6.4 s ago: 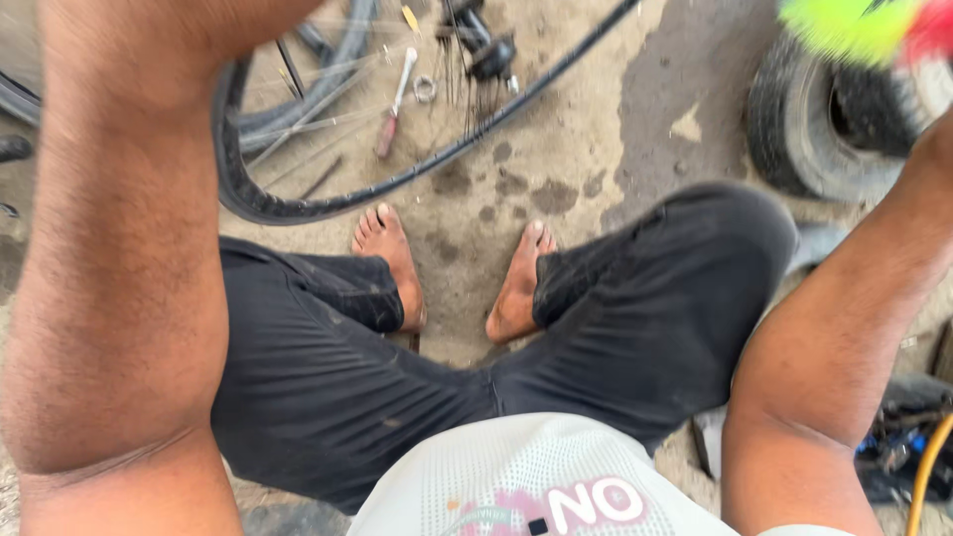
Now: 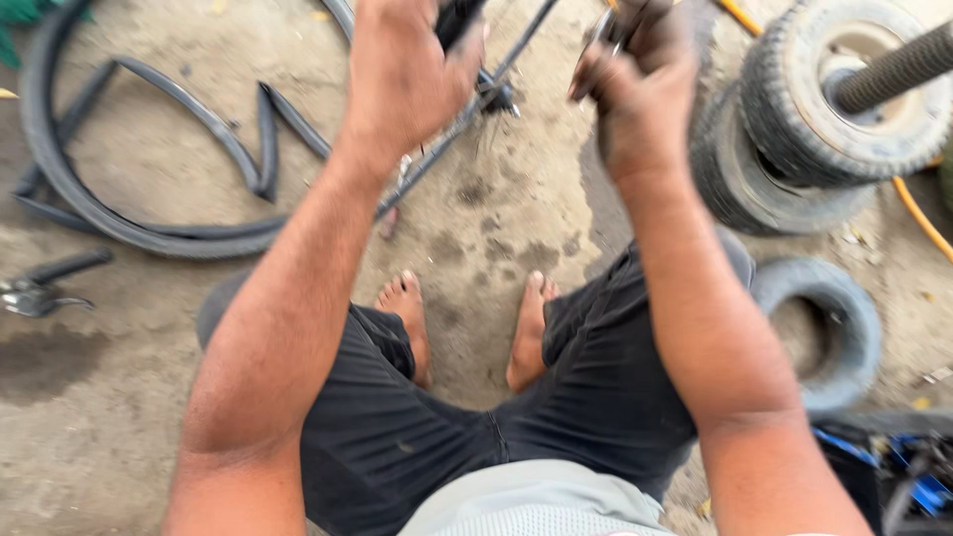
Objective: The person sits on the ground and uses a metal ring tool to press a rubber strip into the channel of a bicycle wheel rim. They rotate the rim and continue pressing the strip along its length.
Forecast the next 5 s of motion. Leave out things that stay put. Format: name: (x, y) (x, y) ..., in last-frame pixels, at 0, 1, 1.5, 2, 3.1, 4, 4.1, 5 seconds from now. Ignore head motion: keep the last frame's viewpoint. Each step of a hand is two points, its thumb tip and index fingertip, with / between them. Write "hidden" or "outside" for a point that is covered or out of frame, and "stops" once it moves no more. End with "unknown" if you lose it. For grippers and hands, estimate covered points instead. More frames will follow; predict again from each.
black spoked bicycle wheel: (474, 74) (513, 79) (510, 71) (485, 77) (454, 65) (473, 69) (473, 67) (453, 99)
metal ring spoke wrench: (602, 36) hidden hidden hidden (527, 26) (478, 14) (478, 9) (506, 21)
left hand: (478, 15)/outside (494, 8)/outside (498, 8)/outside (422, 62)/outside (417, 15)/outside (448, 29)/outside (451, 34)/outside (468, 26)/outside

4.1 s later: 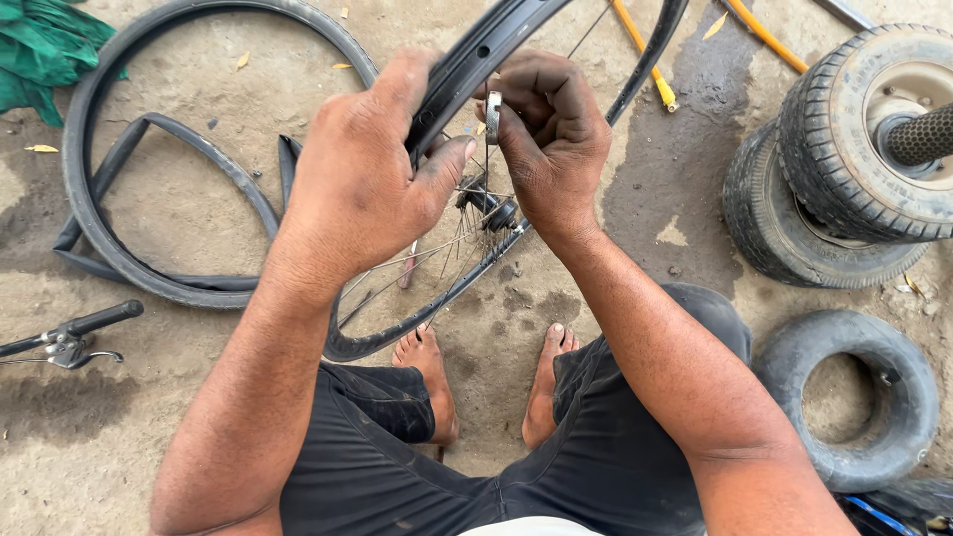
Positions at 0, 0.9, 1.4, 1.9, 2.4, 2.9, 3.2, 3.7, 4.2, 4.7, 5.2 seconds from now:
black spoked bicycle wheel: (484, 179) (464, 202) (487, 154) (504, 162) (498, 161) (476, 158) (478, 165) (499, 158) (508, 156) (493, 160) (497, 173)
metal ring spoke wrench: (493, 116) (521, 120) (491, 102) (488, 92) (487, 79) (471, 91) (474, 95) (484, 91) stops
left hand: (464, 149)/(436, 57) (481, 140)/(454, 81) (456, 123)/(437, 51) (472, 126)/(440, 49) (459, 121)/(435, 21) (447, 123)/(427, 15) (444, 129)/(424, 18) (458, 130)/(441, 25) (470, 136)/(457, 25) (468, 134)/(443, 27) (451, 131)/(441, 27)
right hand: (492, 105)/(507, 85) (531, 114)/(521, 93) (476, 126)/(502, 84) (503, 109)/(478, 87) (475, 103)/(487, 61) (455, 117)/(483, 68) (465, 120)/(491, 64) (457, 119)/(501, 70) (467, 113)/(505, 71) (468, 108)/(501, 60) (496, 95)/(482, 73)

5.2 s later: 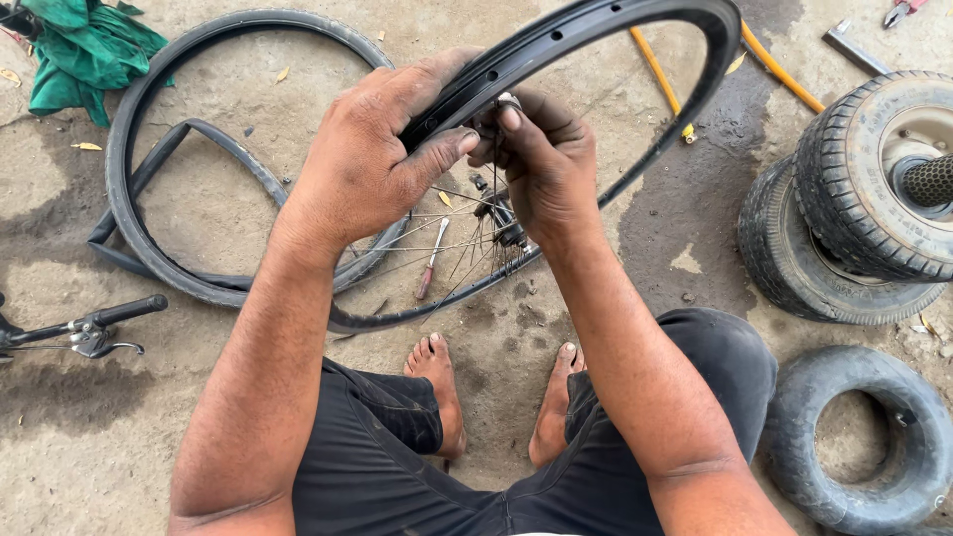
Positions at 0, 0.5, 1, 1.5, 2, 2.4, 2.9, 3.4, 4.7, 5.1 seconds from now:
black spoked bicycle wheel: (509, 186) (500, 190) (480, 196) (483, 189) (486, 200) (485, 202) (495, 189) (497, 189) (508, 189) (508, 183)
metal ring spoke wrench: (506, 110) (491, 127) (498, 113) (489, 108) (500, 125) (518, 122) (509, 115) (510, 114) (518, 125) (506, 121)
left hand: (467, 146)/(462, 51) (475, 161)/(470, 60) (467, 151)/(461, 52) (461, 149)/(447, 55) (481, 164)/(483, 69) (488, 156)/(484, 61) (484, 161)/(482, 61) (478, 158)/(476, 56) (491, 165)/(483, 64) (486, 162)/(482, 64)
right hand: (512, 115)/(499, 95) (493, 129)/(500, 92) (506, 127)/(513, 93) (499, 133)/(489, 112) (508, 137)/(515, 102) (537, 122)/(536, 120) (505, 134)/(513, 93) (503, 133)/(518, 96) (534, 113)/(526, 105) (507, 129)/(511, 85)

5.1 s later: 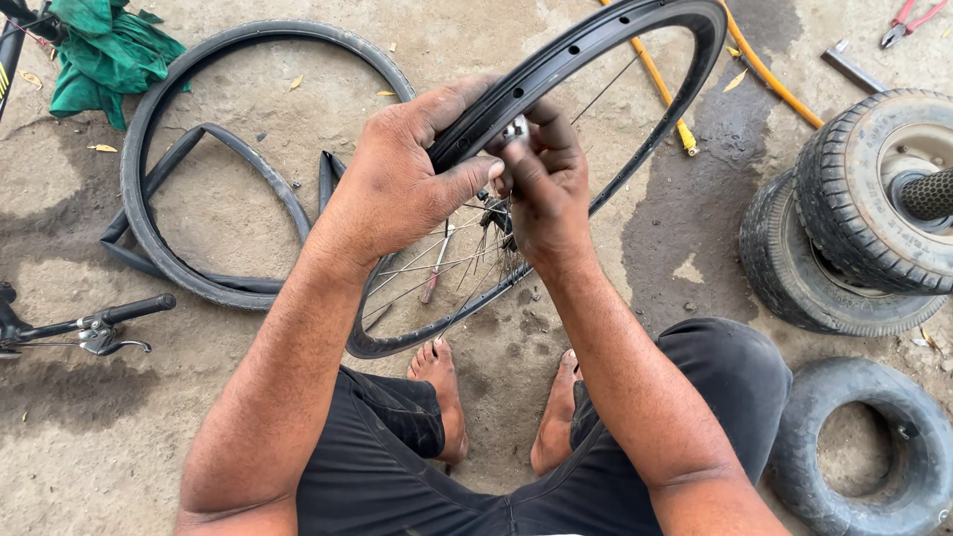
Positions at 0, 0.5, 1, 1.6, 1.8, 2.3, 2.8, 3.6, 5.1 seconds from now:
black spoked bicycle wheel: (518, 191) (519, 191) (522, 193) (516, 191) (518, 191) (532, 205) (519, 202) (525, 201) (536, 192)
metal ring spoke wrench: (515, 134) (512, 133) (527, 138) (513, 130) (519, 135) (503, 149) (523, 154) (589, 123) (503, 133)
left hand: (497, 171)/(497, 81) (496, 179)/(493, 86) (503, 181)/(497, 84) (497, 175)/(490, 82) (497, 175)/(491, 82) (493, 183)/(498, 95) (482, 179)/(479, 91) (474, 182)/(468, 104) (470, 167)/(502, 93)
right hand: (516, 142)/(520, 101) (527, 143)/(518, 111) (553, 126)/(536, 123) (499, 151)/(528, 101) (499, 149)/(529, 100) (531, 137)/(505, 134) (501, 150)/(499, 153) (558, 122)/(560, 127) (503, 158)/(505, 125)

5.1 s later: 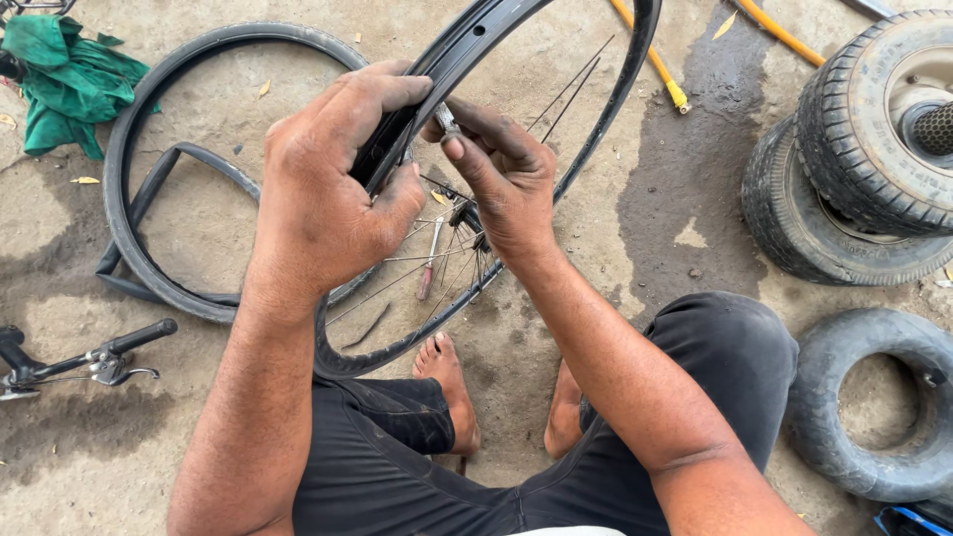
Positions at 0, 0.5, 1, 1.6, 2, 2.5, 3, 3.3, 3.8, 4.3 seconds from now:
black spoked bicycle wheel: (476, 191) (474, 195) (474, 200) (470, 198) (470, 201) (470, 203) (455, 211) (445, 223) (427, 230) (436, 232)
metal ring spoke wrench: (447, 121) (456, 120) (455, 128) (454, 127) (459, 129) (463, 144) (449, 133) (468, 136) (475, 145) (496, 156)
left hand: (400, 168)/(419, 82) (412, 180)/(427, 95) (414, 175)/(427, 94) (412, 175)/(424, 98) (402, 173)/(423, 94) (408, 180)/(438, 111) (389, 174)/(418, 111) (413, 181)/(428, 114) (419, 200)/(436, 123) (437, 225)/(456, 130)
right hand: (449, 149)/(449, 111) (465, 128)/(458, 116) (464, 147)/(464, 128) (481, 136)/(462, 115) (478, 147)/(471, 127) (472, 121)/(463, 107) (475, 137)/(445, 127) (488, 114)/(461, 110) (479, 165)/(473, 121) (498, 184)/(501, 133)

